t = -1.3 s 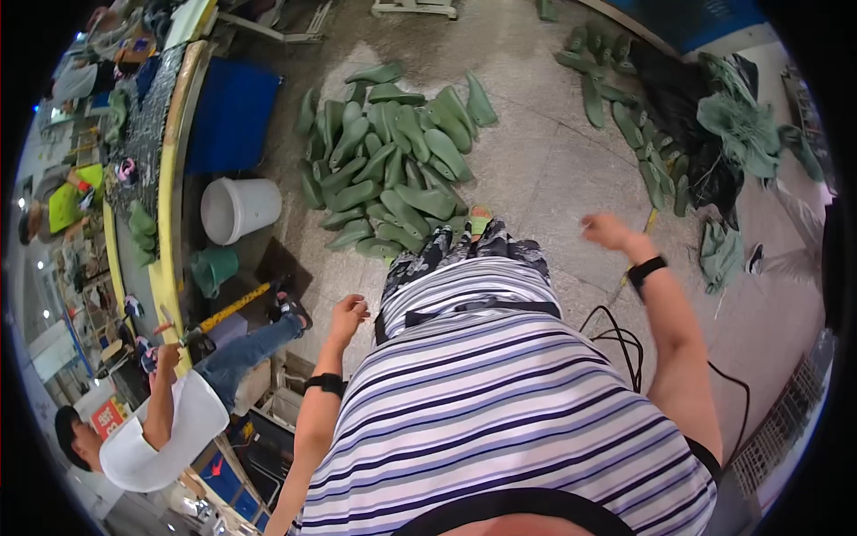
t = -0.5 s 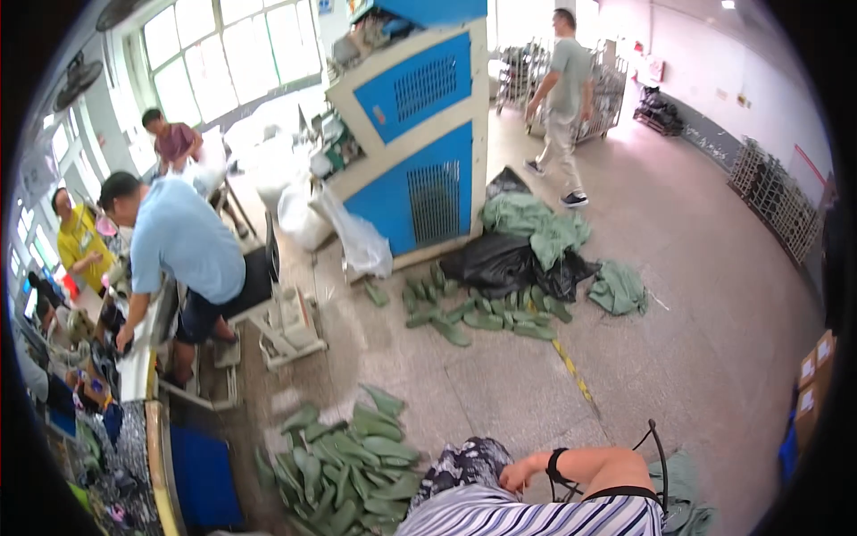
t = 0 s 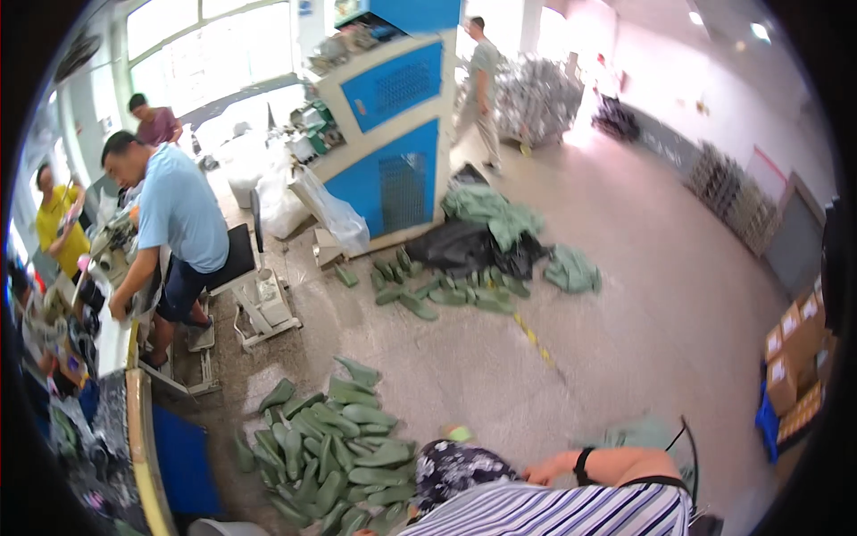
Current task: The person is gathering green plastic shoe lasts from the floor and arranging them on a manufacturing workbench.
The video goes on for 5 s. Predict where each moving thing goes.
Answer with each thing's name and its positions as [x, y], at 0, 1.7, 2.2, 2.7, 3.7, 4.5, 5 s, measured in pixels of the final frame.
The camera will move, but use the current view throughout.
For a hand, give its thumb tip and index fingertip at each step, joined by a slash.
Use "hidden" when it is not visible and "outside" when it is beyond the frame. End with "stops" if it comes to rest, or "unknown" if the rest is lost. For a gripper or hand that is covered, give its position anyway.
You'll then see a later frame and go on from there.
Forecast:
right hand: [527, 491]/[526, 493] [618, 389]/[611, 394] [645, 387]/[641, 387] [678, 396]/[676, 397] [751, 440]/[747, 443] [774, 463]/[771, 463] unknown

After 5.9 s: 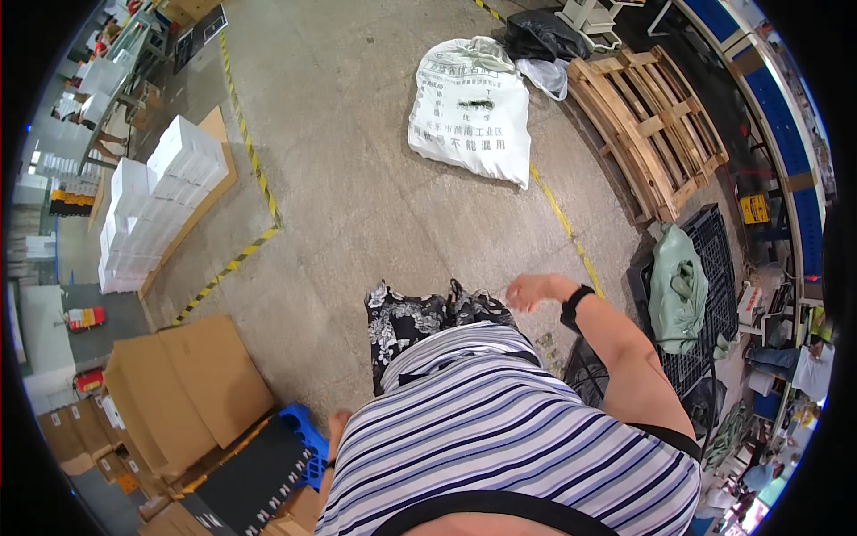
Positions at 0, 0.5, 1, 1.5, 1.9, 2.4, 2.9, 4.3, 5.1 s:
white printed woven sack: [470, 111] [470, 111] [470, 111] [470, 111] [470, 111] [470, 111] [475, 107] [450, 120] [448, 126]
green plastic shoe last: hidden hidden hidden hidden hidden hidden hidden [485, 59] [495, 33]
left hand: [341, 418]/[344, 422] [266, 270]/[267, 277] [289, 102]/[290, 104] [299, 45]/[297, 48] outside outside [480, 31]/[483, 37] [477, 67]/[484, 72] [508, 34]/[497, 40]
right hand: [515, 308]/[516, 305] [439, 209]/[447, 219] [424, 93]/[424, 104] [395, 92]/[394, 101] [399, 49]/[396, 58] [451, 28]/[452, 37] [481, 54]/[493, 58] [473, 67]/[478, 68] [489, 45]/[482, 45]

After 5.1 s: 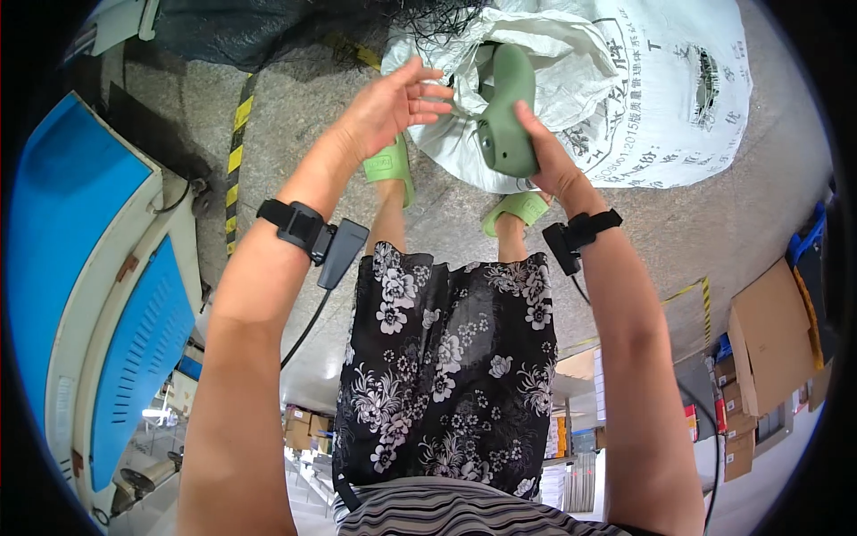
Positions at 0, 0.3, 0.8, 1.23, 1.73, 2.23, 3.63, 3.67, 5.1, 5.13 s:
green plastic shoe last: [509, 110] [520, 94] [618, 157] stops
black woven sack: [274, 31] [274, 31] outside outside hidden hidden [282, 53] [304, 57] outside outside
left hand: [419, 58]/[447, 79] [409, 57]/[408, 51] [268, 21]/[276, 8] unknown
right hand: [520, 103]/[490, 115] [543, 79]/[510, 90] [533, 116]/[538, 105] [390, 20]/outside [174, 45]/outside [126, 418]/[124, 372] [347, 18]/[370, 8] [368, 31]/[394, 23] [577, 260]/[562, 177] [575, 322]/[560, 264]

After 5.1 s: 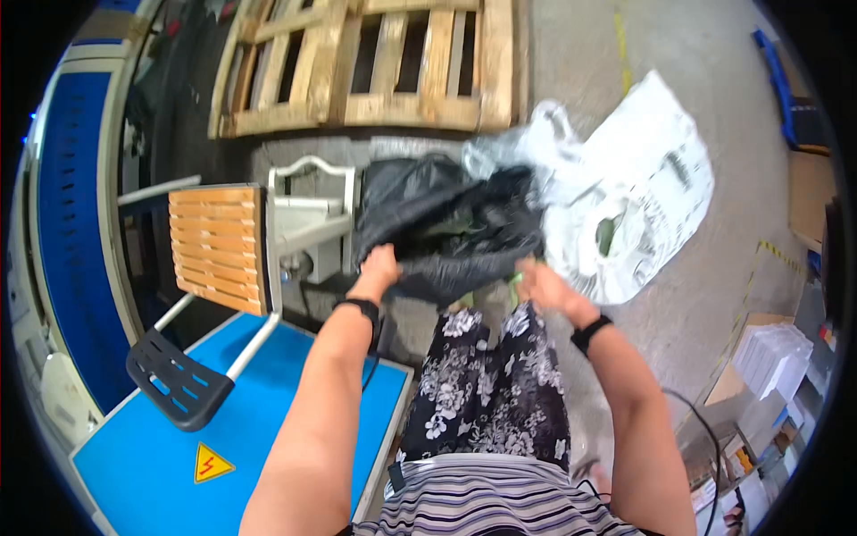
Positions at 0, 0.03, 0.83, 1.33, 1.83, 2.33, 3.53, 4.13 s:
left hand: [392, 261]/[385, 245] [391, 268]/[384, 252] [419, 308]/[414, 293] [644, 347]/[637, 332] [681, 281]/[672, 271] [783, 193]/[776, 183] [719, 3]/[713, 5] outside
right hand: [518, 269]/[510, 258] [529, 283]/[524, 275] [588, 437]/[587, 429] [664, 436]/[661, 429] [723, 396]/[718, 392] [788, 313]/[783, 314] unknown

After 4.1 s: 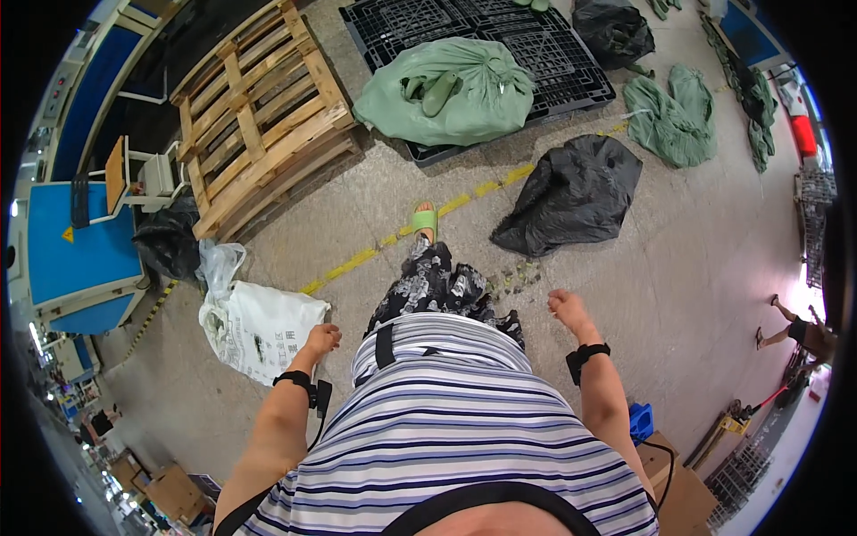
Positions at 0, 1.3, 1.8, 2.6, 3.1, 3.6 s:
left hand: [339, 334]/[340, 332] [397, 364]/[398, 360] [387, 407]/[390, 404] [275, 360]/[281, 360] [217, 322]/[214, 323] [226, 318]/[220, 322]
right hand: [551, 300]/[549, 297] [469, 208]/[474, 200] [396, 156]/[398, 159] [209, 264]/[212, 261] [212, 291]/[216, 282] [216, 274]/[218, 276]

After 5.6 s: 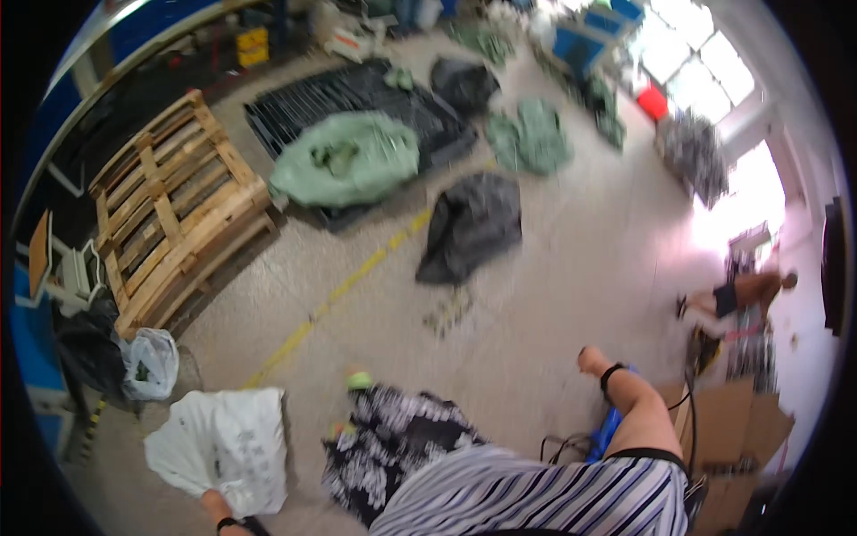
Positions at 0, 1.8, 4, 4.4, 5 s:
white printed woven sack: [225, 449] [513, 321] [592, 111] [578, 96] [559, 73]
left hand: [215, 493]/[215, 494] [545, 357]/[541, 367] [609, 101]/[610, 104] [595, 79]/[597, 82] [568, 53]/[569, 56]
right hand: [575, 365]/[577, 366] [644, 217]/[643, 218] [575, 56]/[576, 57] [577, 49]/[577, 49] [510, 5]/[509, 6]

